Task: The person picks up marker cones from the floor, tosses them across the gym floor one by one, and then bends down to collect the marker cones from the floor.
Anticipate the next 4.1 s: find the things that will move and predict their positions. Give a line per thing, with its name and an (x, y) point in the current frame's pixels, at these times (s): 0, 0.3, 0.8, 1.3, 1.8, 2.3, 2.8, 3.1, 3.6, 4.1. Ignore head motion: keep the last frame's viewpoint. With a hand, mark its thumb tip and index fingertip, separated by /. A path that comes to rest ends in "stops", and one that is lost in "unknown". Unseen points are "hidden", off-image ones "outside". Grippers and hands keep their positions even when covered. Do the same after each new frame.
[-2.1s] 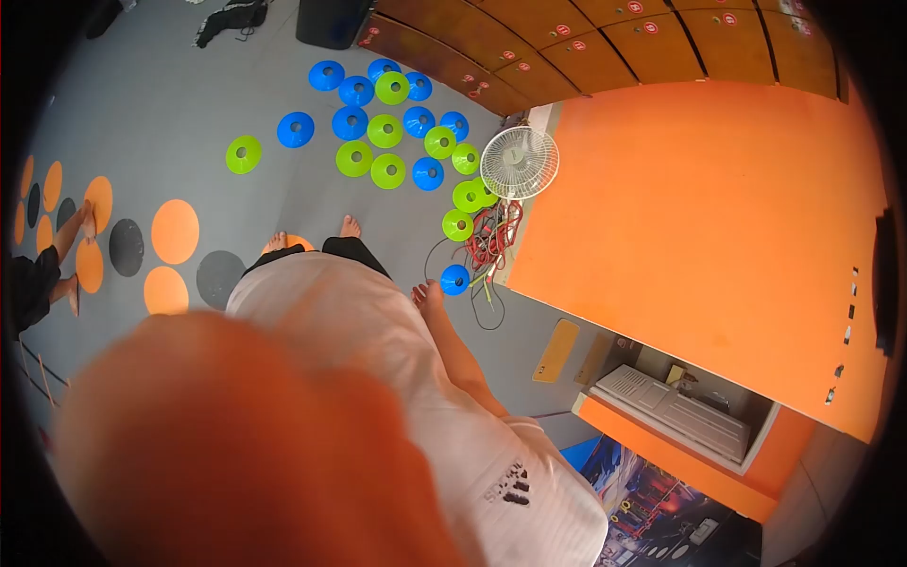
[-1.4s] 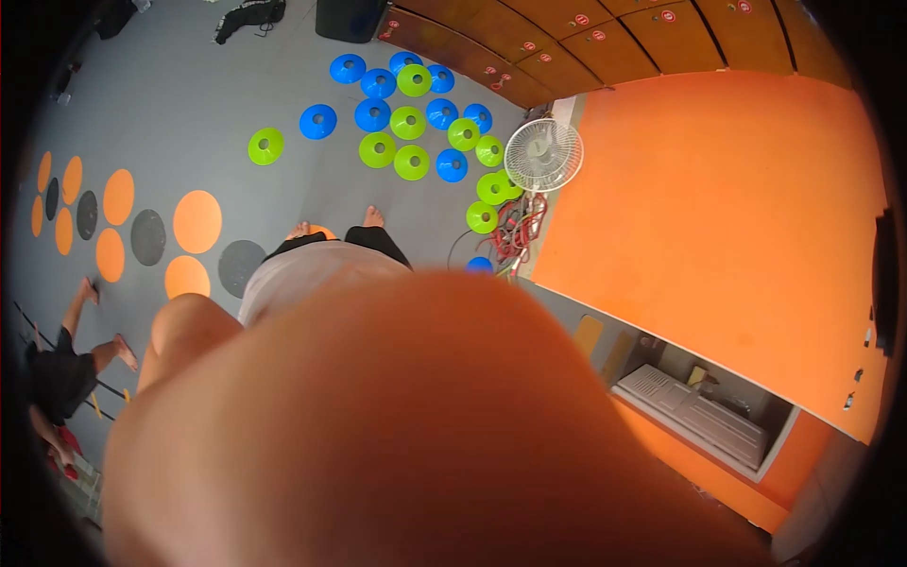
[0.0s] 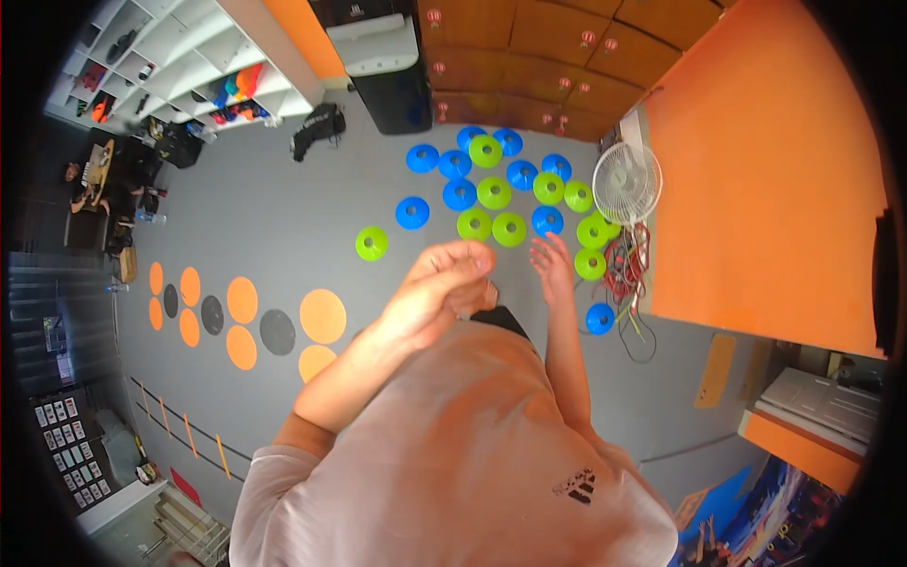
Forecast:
left hand: (484, 255)/(487, 269) (511, 255)/(499, 273) (502, 242)/(498, 263) (506, 246)/(505, 260) (451, 257)/(457, 263) (390, 234)/(394, 238) (389, 217)/(398, 214) (418, 224)/(427, 221) (462, 251)/(471, 248) (473, 259)/(482, 254)
right hand: (549, 247)/(546, 235) (693, 315)/(690, 301) (746, 365)/(741, 374) (763, 389)/(760, 400) (724, 365)/(712, 379) (567, 299)/(512, 298) (415, 320)/(369, 312) (538, 353)/(497, 342) (671, 389)/(649, 386) (708, 405)/(693, 399)

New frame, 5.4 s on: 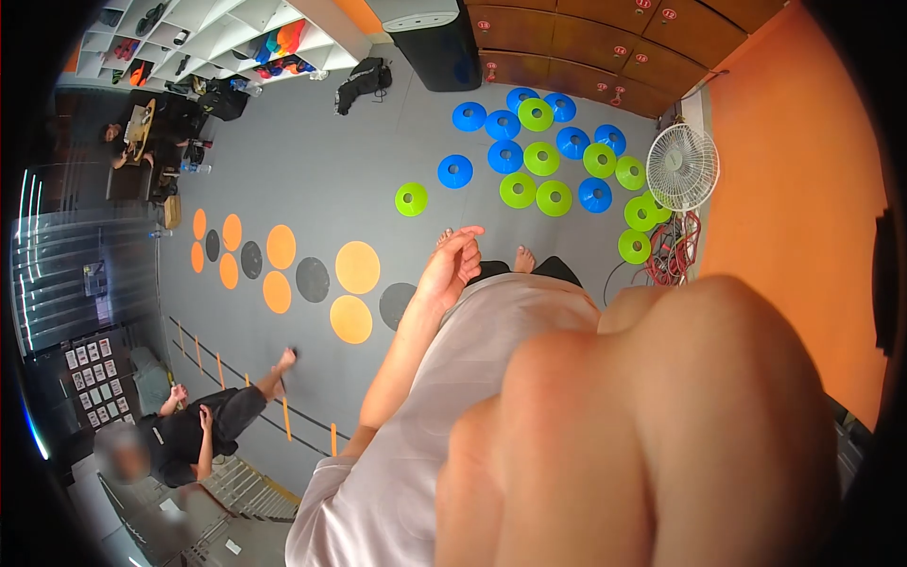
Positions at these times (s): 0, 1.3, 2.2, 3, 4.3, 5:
left hand: (470, 235)/(480, 233) (468, 262)/(479, 251) (318, 328)/(326, 329) (302, 334)/(306, 323) (330, 189)/(337, 185) (352, 151)/(360, 149)
right hand: outside/(548, 548) (489, 184)/(508, 183) (369, 264)/(372, 287) (366, 294)/(358, 283) (464, 95)/(472, 106) (506, 71)/(508, 86)

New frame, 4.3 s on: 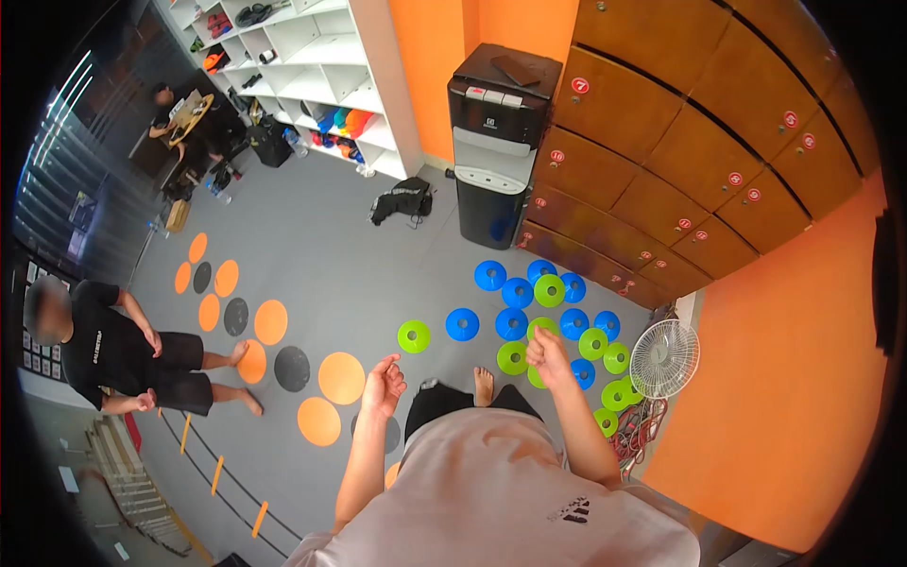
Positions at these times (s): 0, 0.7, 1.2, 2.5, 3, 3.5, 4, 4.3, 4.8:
lime green marker cone: (414, 336) (414, 336) (414, 336) (414, 336) (416, 341) (419, 347) (389, 306) (397, 267) (388, 302)
blue marker cone: (462, 325) (462, 325) (462, 325) (462, 325) (466, 334) (463, 331) (441, 282) (459, 261) (453, 254)
left hand: (390, 359)/(397, 357) (422, 332)/(429, 333) (411, 372)/(417, 370) (393, 344)/(394, 351) (419, 343)/(412, 338) (419, 346)/(416, 348) (389, 294)/(381, 301) (380, 255)/(390, 263) (364, 309)/(373, 319)
right hand: (537, 326)/(541, 338) (573, 307)/(571, 323) (553, 299)/(541, 303) (459, 319)/(462, 326) (457, 339)/(462, 332) (460, 331)/(468, 328) (434, 262)/(444, 274) (467, 240)/(478, 250) (458, 234)/(474, 250)

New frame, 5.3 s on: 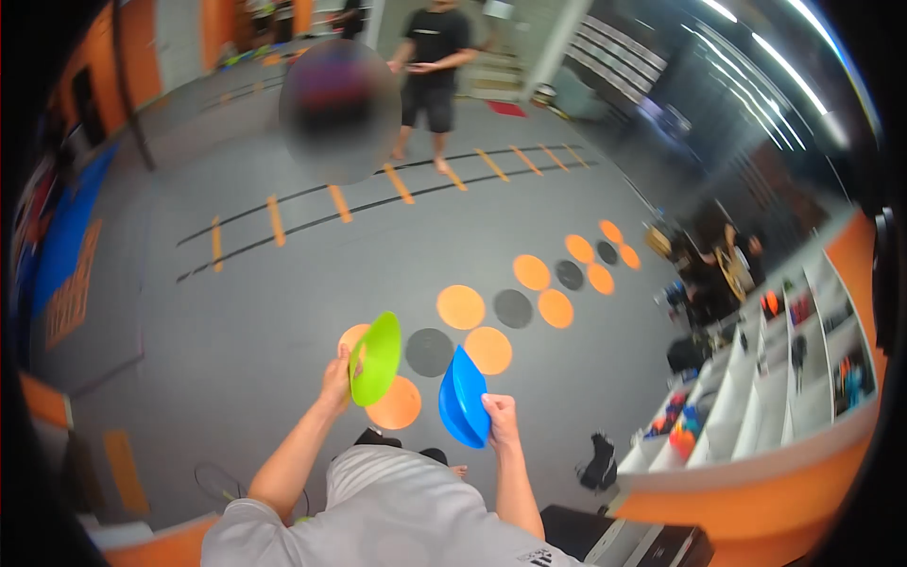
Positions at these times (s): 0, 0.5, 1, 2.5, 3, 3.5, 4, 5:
lime green marker cone: (374, 360) (218, 367) (167, 273) (162, 133) (167, 134) (189, 77) (185, 79) (210, 76)
blue marker cone: (463, 398) (242, 336) (174, 259) (173, 139) (190, 113) (193, 75) (189, 73) (215, 78)
left hand: (348, 348)/(362, 362) (209, 381)/(216, 376) (180, 282)/(163, 276) (167, 140)/(161, 126) (168, 129)/(164, 134) (191, 76)/(190, 77) (188, 75)/(185, 80) (213, 71)/(210, 76)
right hand: (484, 395)/(483, 413) (254, 352)/(256, 356) (182, 266)/(180, 277) (177, 132)/(168, 137) (196, 104)/(198, 110) (197, 73)/(200, 74) (191, 72)/(195, 74) (218, 71)/(216, 81)

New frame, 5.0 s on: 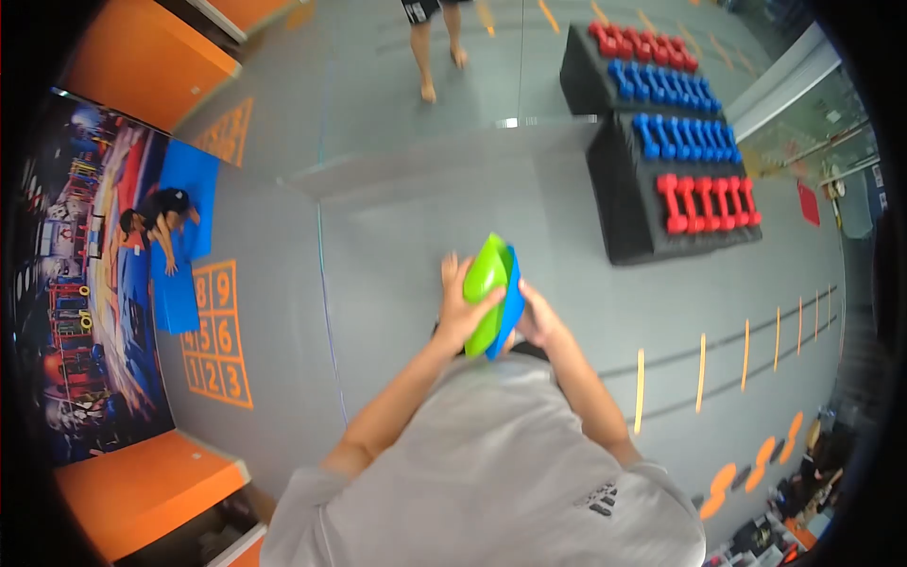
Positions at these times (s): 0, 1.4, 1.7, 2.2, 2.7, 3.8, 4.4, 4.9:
lime green marker cone: (485, 291) hidden (461, 209) (460, 208) (454, 203) (454, 203) hidden hidden
blue marker cone: (509, 301) hidden (515, 208) (514, 206) hidden (519, 202) (519, 202) hidden

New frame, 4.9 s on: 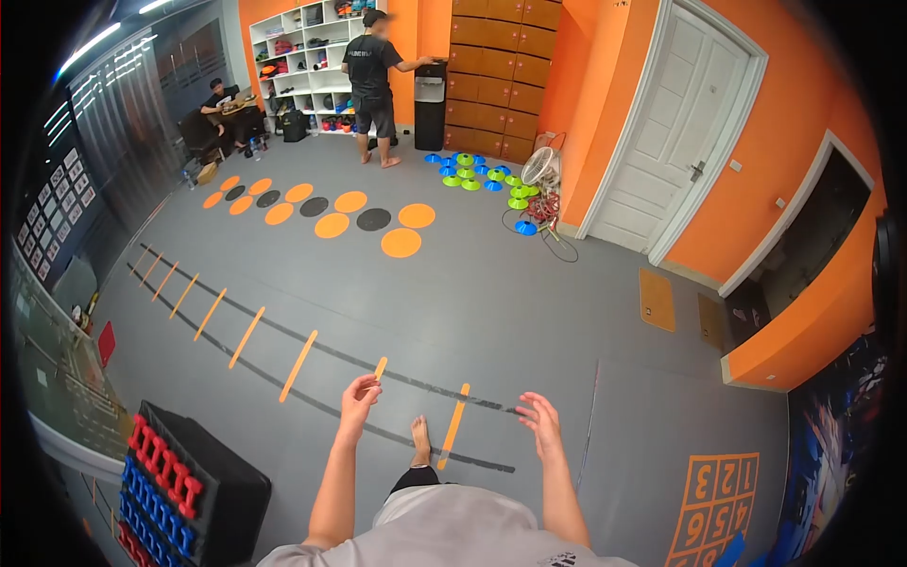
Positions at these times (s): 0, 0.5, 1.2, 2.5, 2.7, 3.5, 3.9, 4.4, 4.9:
left hand: (377, 388)/(376, 377) (387, 253)/(388, 250) (417, 184)/(415, 185) (448, 129)/(447, 133) (452, 119)/(451, 122) (460, 103)/(458, 108) (460, 102)/(461, 105) (455, 153)/(453, 156) (459, 179)/(451, 175)
right hand: (537, 400)/(527, 395) (539, 287)/(531, 286) (509, 175)/(503, 178) (513, 137)/(510, 141) (513, 130)/(510, 133) (520, 106)/(518, 108) (508, 102)/(507, 105) (483, 151)/(483, 155) (469, 177)/(474, 176)

